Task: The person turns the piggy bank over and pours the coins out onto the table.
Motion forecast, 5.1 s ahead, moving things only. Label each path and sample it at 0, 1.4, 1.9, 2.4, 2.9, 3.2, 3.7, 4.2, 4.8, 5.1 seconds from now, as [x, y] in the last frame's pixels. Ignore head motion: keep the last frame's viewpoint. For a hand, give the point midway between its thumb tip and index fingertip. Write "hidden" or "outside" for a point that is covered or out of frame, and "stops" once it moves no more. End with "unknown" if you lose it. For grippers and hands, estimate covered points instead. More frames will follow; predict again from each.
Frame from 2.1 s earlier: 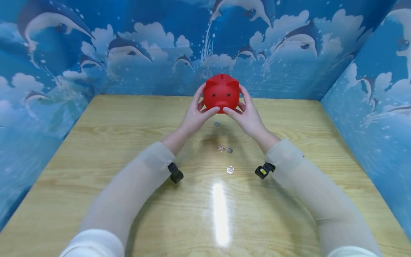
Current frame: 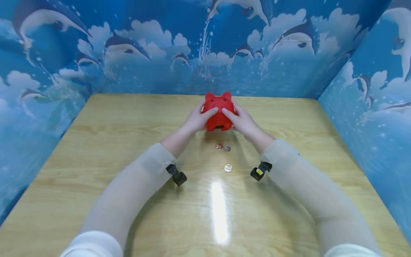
red piggy bank: [218, 111] [220, 94] [220, 108] [223, 87] [222, 81] [222, 92] [220, 94] [223, 80] [219, 108] [219, 100]
left hand: [213, 103] [213, 93] [214, 102] [215, 89] [214, 90] [214, 91] [211, 93] [212, 88] [213, 104] [211, 95]
right hand: [226, 102] [229, 94] [227, 104] [230, 90] [231, 89] [231, 93] [229, 93] [232, 89] [226, 104] [229, 96]

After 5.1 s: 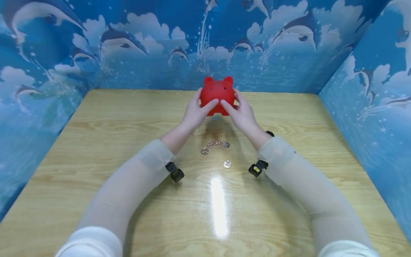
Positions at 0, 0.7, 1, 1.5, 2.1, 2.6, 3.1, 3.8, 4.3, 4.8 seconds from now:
red piggy bank: [218, 96] [217, 104] [221, 81] [218, 107] [220, 92] [221, 82] [219, 101] [226, 74] [218, 105] [222, 72]
left hand: [210, 90] [211, 98] [211, 89] [211, 101] [211, 90] [211, 89] [212, 97] [214, 88] [211, 99] [212, 87]
right hand: [228, 92] [227, 100] [233, 87] [222, 105] [230, 92] [231, 89] [228, 99] [237, 87] [226, 101] [233, 88]

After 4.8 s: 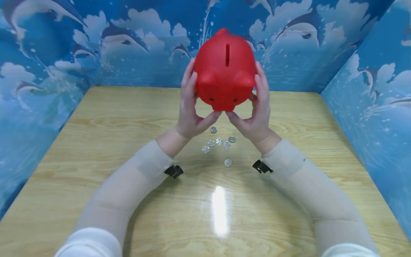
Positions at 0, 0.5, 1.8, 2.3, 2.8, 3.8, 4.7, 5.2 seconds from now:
red piggy bank: [225, 71] [219, 101] [223, 80] [217, 102] [225, 76] [225, 79] [221, 90] [220, 93]
left hand: [214, 85] [213, 97] [214, 92] [211, 97] [215, 90] [214, 91] [215, 87] [212, 91]
right hand: [236, 87] [228, 99] [233, 93] [227, 99] [236, 92] [235, 92] [233, 89] [230, 93]

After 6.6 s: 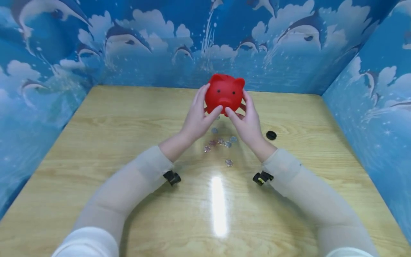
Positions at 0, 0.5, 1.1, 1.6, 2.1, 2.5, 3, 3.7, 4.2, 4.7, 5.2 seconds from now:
red piggy bank: [225, 94] [227, 80] [219, 106] [222, 100] [230, 76] [223, 101] [227, 83] [230, 85] [222, 105] [220, 110] [213, 108]
left hand: [217, 95] [216, 96] [213, 101] [214, 94] [217, 90] [215, 97] [218, 91] [217, 96] [215, 101] [215, 107] [209, 107]
right hand: [233, 97] [237, 95] [230, 102] [231, 98] [236, 92] [231, 100] [236, 90] [236, 96] [231, 101] [228, 108] [219, 108]

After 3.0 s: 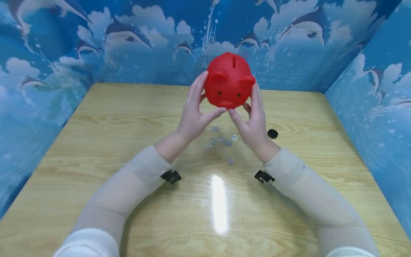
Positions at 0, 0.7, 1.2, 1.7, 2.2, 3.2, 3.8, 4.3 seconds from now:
red piggy bank: [229, 81] [231, 83] [223, 103] [221, 108] [214, 106] [200, 103] stops
left hand: [219, 89] [218, 94] [216, 99] [216, 106] [210, 105] [194, 102] stops
right hand: [238, 88] [237, 94] [232, 99] [230, 106] [220, 106] [213, 100] [212, 102] [211, 103]

